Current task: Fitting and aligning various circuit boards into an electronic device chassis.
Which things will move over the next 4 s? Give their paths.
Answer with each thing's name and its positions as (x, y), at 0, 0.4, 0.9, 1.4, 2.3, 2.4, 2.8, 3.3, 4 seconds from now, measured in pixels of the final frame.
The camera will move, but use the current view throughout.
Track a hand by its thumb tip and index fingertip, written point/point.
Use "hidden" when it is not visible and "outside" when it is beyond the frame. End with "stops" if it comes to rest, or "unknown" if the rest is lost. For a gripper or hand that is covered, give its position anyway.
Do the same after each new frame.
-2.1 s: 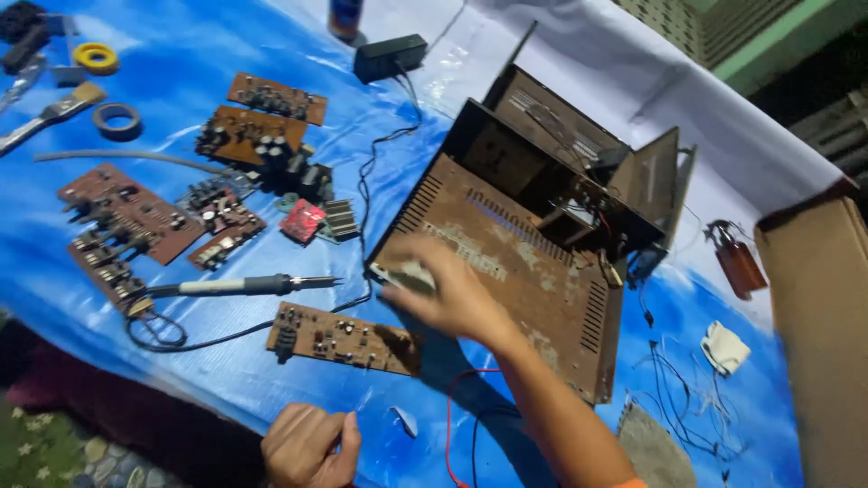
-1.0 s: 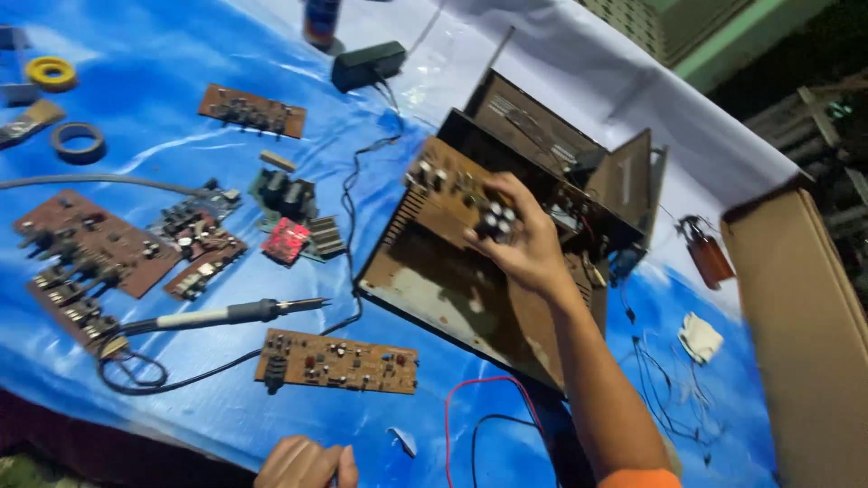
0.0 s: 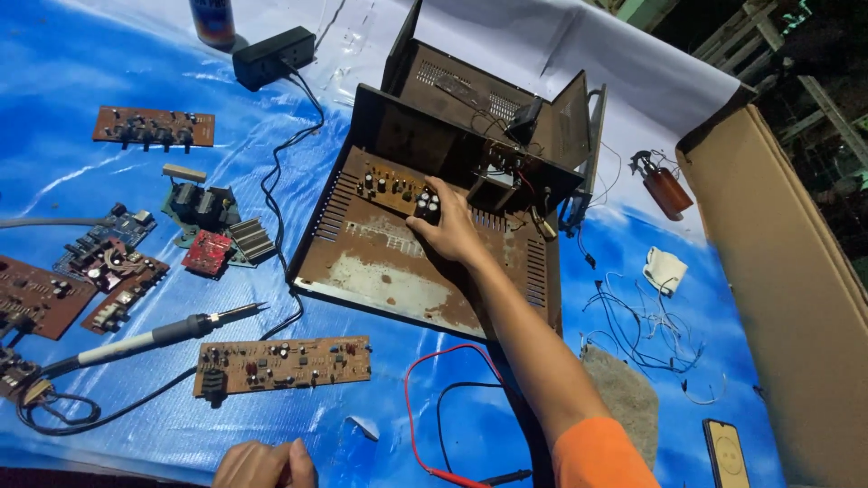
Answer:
orange circuit board with four large capacitors: (399, 191) (399, 185) (398, 181) (399, 179) (398, 186) (399, 192) (386, 209) (382, 197) (374, 182)
right hand: (409, 223)/(428, 178) (416, 209)/(424, 186) (417, 202)/(428, 178) (416, 201)/(427, 177) (417, 210)/(424, 186) (418, 216)/(425, 190) (376, 250)/(393, 212) (366, 227)/(370, 206) (354, 205)/(362, 184)

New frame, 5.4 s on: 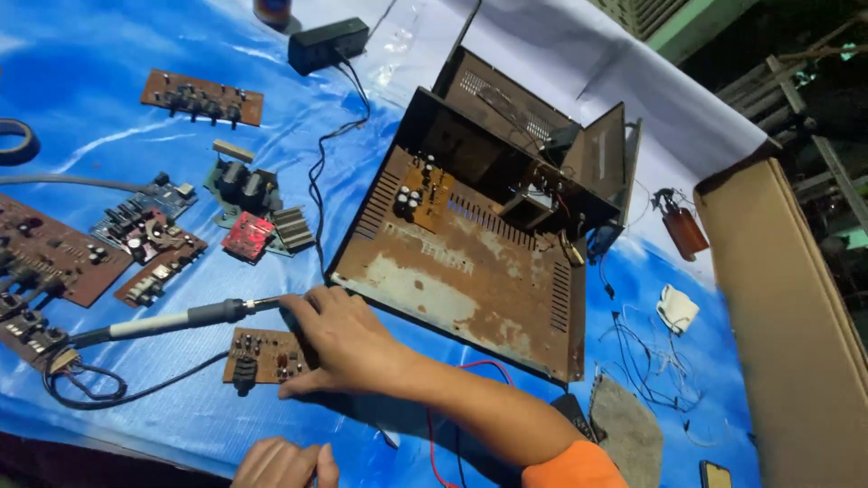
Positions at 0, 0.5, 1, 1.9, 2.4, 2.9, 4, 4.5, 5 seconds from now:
long tan circuit board with black jack: (301, 361) (385, 320) (466, 245) (460, 236) (459, 231) (456, 229) stops
left hand: (323, 452)/(326, 462) (325, 446)/(324, 456) (324, 445)/(321, 457) (317, 451)/(315, 465) (315, 453)/(313, 467) (313, 452)/(309, 466) (317, 447)/(314, 469) (320, 445)/(326, 461) (308, 447)/(309, 465)
right hand: (283, 397)/(284, 297) (358, 312)/(370, 262) (456, 219)/(488, 240) (457, 201)/(486, 228) (450, 225)/(487, 207) (454, 213)/(485, 204) (449, 245)/(462, 224) (427, 223)/(442, 187) (226, 208)/(228, 140)

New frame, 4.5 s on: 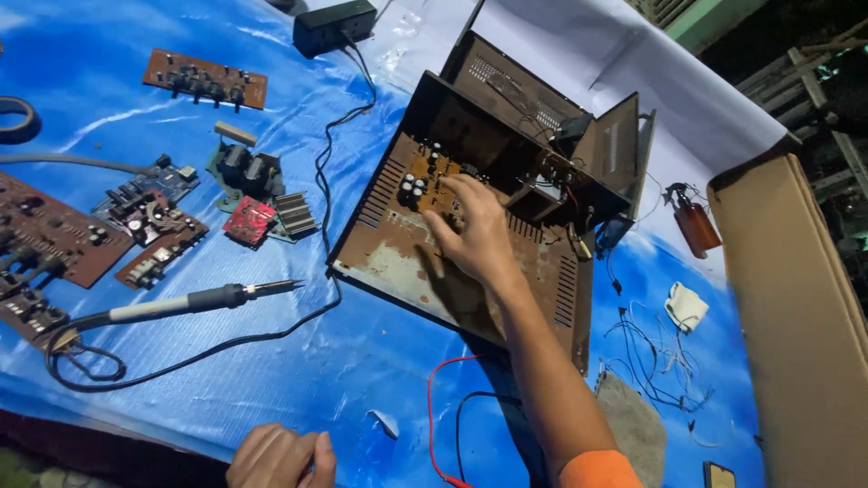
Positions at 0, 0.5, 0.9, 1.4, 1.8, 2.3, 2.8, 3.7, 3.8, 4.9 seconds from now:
green circuit board with black relays: (245, 172) (245, 172) (218, 145) (307, 103) (509, 232) (530, 287) (537, 303) (539, 310) (540, 311) (529, 312)
left hand: (318, 437)/(324, 452) (305, 438)/(306, 456) (311, 438)/(313, 451) (319, 449)/(313, 465) (312, 448)/(306, 468) (316, 435)/(314, 480) (320, 440)/(318, 463) (315, 442)/(310, 466) (312, 443)/(308, 465) (316, 440)/(315, 460)
right hand: (429, 215)/(444, 179) (225, 196)/(227, 127) (217, 169)/(217, 116) (310, 146)/(335, 95) (513, 246)/(526, 209) (536, 298)/(543, 266) (546, 319)/(550, 284) (550, 328)/(553, 291) (550, 327)/(553, 293) (556, 371)/(567, 313)

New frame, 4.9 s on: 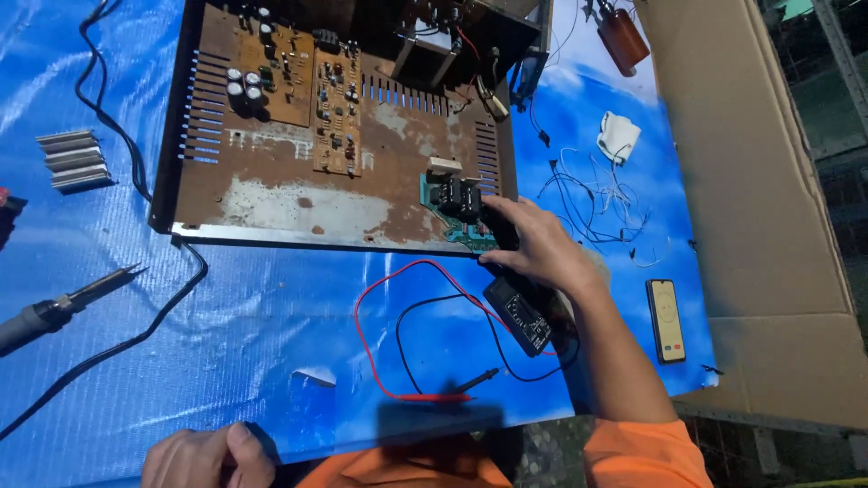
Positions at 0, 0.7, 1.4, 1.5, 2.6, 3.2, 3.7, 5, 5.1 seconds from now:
small red circuit board: outside outside outside outside outside outside (377, 91) (372, 112) (374, 109)
left hand: (232, 425)/(240, 443) (196, 445)/(208, 458) (170, 472)/(180, 483) (178, 471)/(185, 480) (178, 462)/(195, 467) (176, 458)/(189, 468) (209, 436)/(224, 457) (214, 430)/(230, 457) (214, 430)/(229, 459)
right hand: (486, 263)/(485, 198) (471, 263)/(467, 200) (118, 341)/(31, 298) outside outside outside (344, 109)/(356, 70) (373, 102)/(374, 97) (365, 114)/(370, 94)

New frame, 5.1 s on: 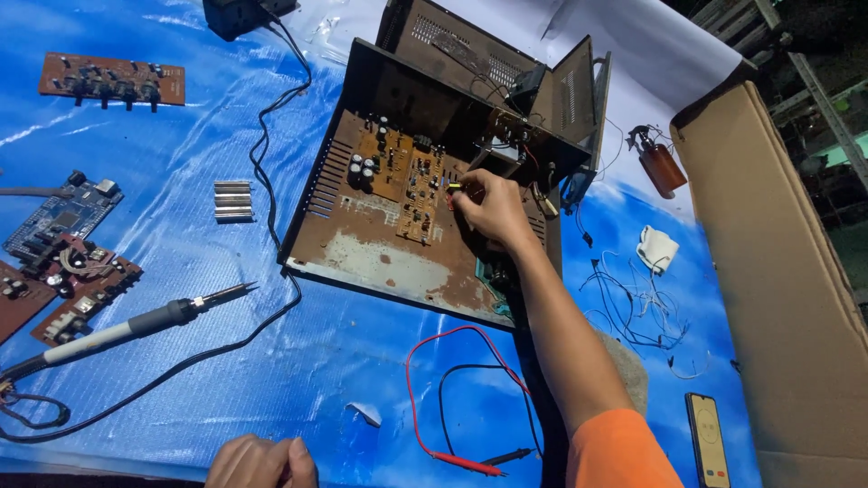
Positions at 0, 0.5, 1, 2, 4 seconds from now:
right hand: (459, 197)/(464, 183) (463, 201)/(461, 169) (460, 197)/(459, 166) (457, 196)/(460, 165) (467, 208)/(475, 170)

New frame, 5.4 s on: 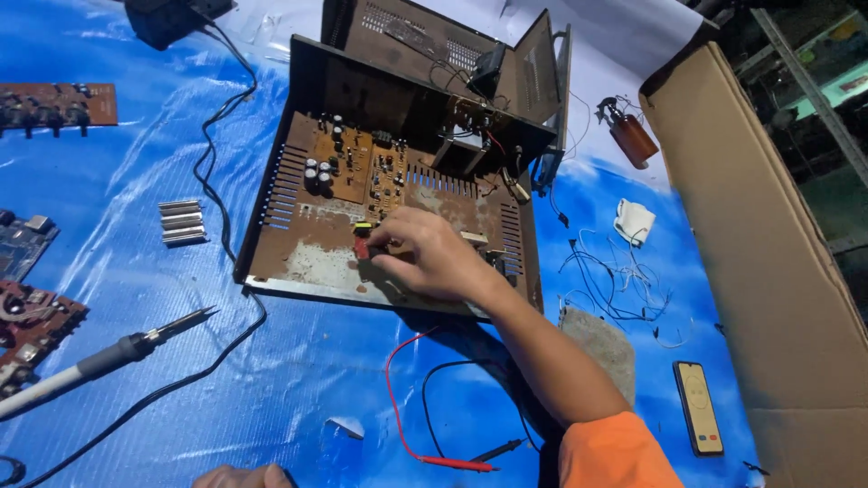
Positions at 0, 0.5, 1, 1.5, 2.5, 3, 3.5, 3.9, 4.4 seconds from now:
small red circuit board: (372, 241) (319, 226) (306, 215) (305, 214) (239, 341) (220, 360) stops
left hand: (275, 457)/outside (270, 464)/(272, 479) (267, 462)/(271, 485) (267, 464)/outside (245, 470)/(251, 482) (266, 455)/(265, 478) (233, 471)/(237, 486) (202, 483)/outside outside
right hand: (377, 258)/(376, 247) (324, 239)/(317, 223) (304, 228)/(301, 216) (308, 233)/(303, 214) (177, 369)/(165, 339) (70, 130)/(40, 52) outside outside outside

